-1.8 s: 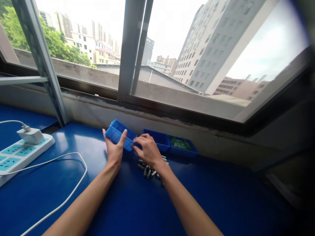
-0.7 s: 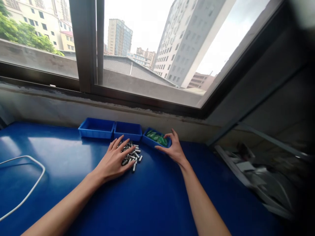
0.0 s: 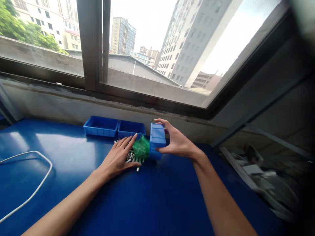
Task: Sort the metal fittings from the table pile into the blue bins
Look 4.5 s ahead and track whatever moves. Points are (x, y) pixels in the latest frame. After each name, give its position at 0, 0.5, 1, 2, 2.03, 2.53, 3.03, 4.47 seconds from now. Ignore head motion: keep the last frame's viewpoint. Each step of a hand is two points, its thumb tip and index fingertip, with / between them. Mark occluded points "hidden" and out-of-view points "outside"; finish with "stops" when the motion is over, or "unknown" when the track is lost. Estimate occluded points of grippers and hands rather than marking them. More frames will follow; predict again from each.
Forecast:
blue plastic bin: (157, 140) (158, 130) (167, 133) (157, 134) stops
pile of green plastic bags: (141, 147) (140, 150) (140, 150) (131, 151) (130, 151) (132, 152) (132, 151) (136, 152)
left hand: (140, 163)/(136, 134) (138, 161)/(143, 140) (139, 161)/(142, 148) (119, 146)/(125, 140) (117, 145)/(124, 139) (125, 153)/(130, 146) (123, 147)/(123, 144) (121, 144)/(113, 154)
right hand: (158, 149)/(155, 121) (157, 140)/(160, 106) (170, 134)/(180, 122) (143, 147)/(141, 142) (140, 150)/(139, 144) (149, 151)/(143, 144) (145, 151)/(143, 142) unknown

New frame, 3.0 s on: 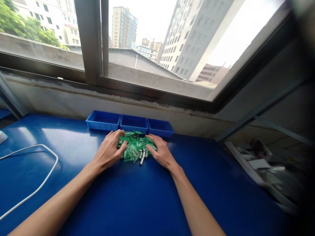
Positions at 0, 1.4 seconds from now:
left hand: (126, 141)/(126, 138) (124, 138)/(116, 148)

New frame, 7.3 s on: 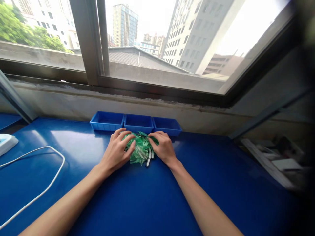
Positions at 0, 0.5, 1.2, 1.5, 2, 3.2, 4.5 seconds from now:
green bag of fittings: hidden (149, 128) (159, 126) (159, 126) (159, 126) hidden hidden
left hand: (134, 142)/(136, 138) (144, 154)/(150, 138) (146, 159)/(149, 149) (146, 160)/(149, 152) (139, 145)/(143, 139) (139, 146)/(141, 140) (138, 146)/(141, 142)
right hand: (150, 138)/(148, 136) (156, 130)/(158, 127) (163, 129)/(162, 126) (162, 131)/(163, 126) (163, 132)/(161, 126) (164, 131)/(164, 126) (152, 144)/(148, 140)

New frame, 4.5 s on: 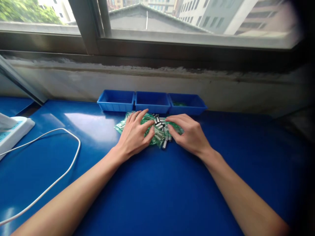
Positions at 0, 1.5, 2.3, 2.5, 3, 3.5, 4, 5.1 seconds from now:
green bag of fittings: hidden hidden (143, 120) (144, 115) (159, 120) (179, 95) (179, 103) hidden
green bag of fittings: hidden hidden hidden hidden hidden hidden (138, 122) (158, 115)
left hand: (153, 127)/(156, 123) (149, 122)/(149, 119) (138, 114)/(145, 107) (143, 112)/(146, 105) (157, 117)/(153, 114) (136, 125)/(136, 116) (131, 123)/(136, 114) (152, 114)/(151, 112)
right hand: (170, 125)/(165, 121) (180, 106)/(181, 94) (185, 110)/(179, 104) (180, 113)/(175, 108) (170, 121)/(163, 122) (182, 113)/(180, 98) (179, 115)/(181, 98) (175, 119)/(169, 119)

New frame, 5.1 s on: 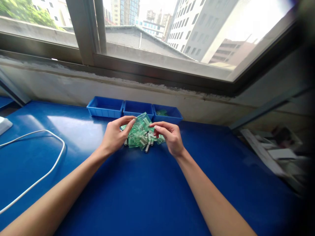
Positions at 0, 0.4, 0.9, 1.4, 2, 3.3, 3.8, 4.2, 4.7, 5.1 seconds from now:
green bag of fittings: (142, 123) (161, 113) hidden hidden hidden hidden hidden hidden hidden hidden
green bag of fittings: hidden hidden (129, 128) (133, 119) (138, 126) (163, 113) hidden hidden hidden hidden
green bag of fittings: hidden hidden hidden hidden hidden (136, 135) (134, 127) (138, 122) (159, 111) (163, 112)
left hand: (137, 121)/(137, 119) (131, 130)/(136, 125) (132, 127)/(135, 123) (136, 117)/(131, 119) (141, 120)/(136, 128) (141, 132)/(145, 128) (138, 124)/(136, 122) (138, 121)/(134, 129) (141, 134)/(137, 130) (139, 129)/(137, 128)
right hand: (155, 126)/(151, 126) (172, 120)/(172, 110) (166, 121)/(165, 116) (161, 124)/(159, 119) (148, 134)/(144, 129) (167, 121)/(165, 119) (165, 121)/(163, 119) (150, 131)/(148, 122) (163, 121)/(162, 112) (162, 122)/(167, 109)

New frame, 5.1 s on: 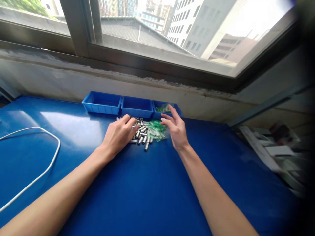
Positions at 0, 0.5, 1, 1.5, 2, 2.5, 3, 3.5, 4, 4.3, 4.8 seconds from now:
green bag of fittings: hidden (128, 134) (131, 133) (147, 127) (162, 108) (162, 108) hidden hidden hidden hidden hidden
green bag of fittings: hidden hidden hidden hidden (158, 125) (156, 127) (155, 118) (166, 109) (163, 109) (163, 109) hidden
green bag of fittings: hidden hidden hidden hidden hidden hidden hidden (157, 126) (157, 126) (155, 126) (156, 117)
left hand: (138, 126)/(135, 125) (130, 110)/(126, 122) (130, 109)/(128, 119) (132, 114)/(136, 118) (143, 131)/(146, 130) (141, 130)/(144, 128) (145, 132)/(149, 122) (147, 134)/(151, 122) (146, 135)/(151, 126) stops
right hand: (162, 118)/(167, 105) (145, 134)/(141, 129) (139, 141)/(133, 136) (159, 120)/(153, 124) (170, 116)/(172, 109) (155, 127)/(154, 118) (158, 117)/(162, 115) (173, 113)/(175, 114) (163, 119)/(164, 116) (154, 130)/(154, 120) (160, 119)/(158, 116)

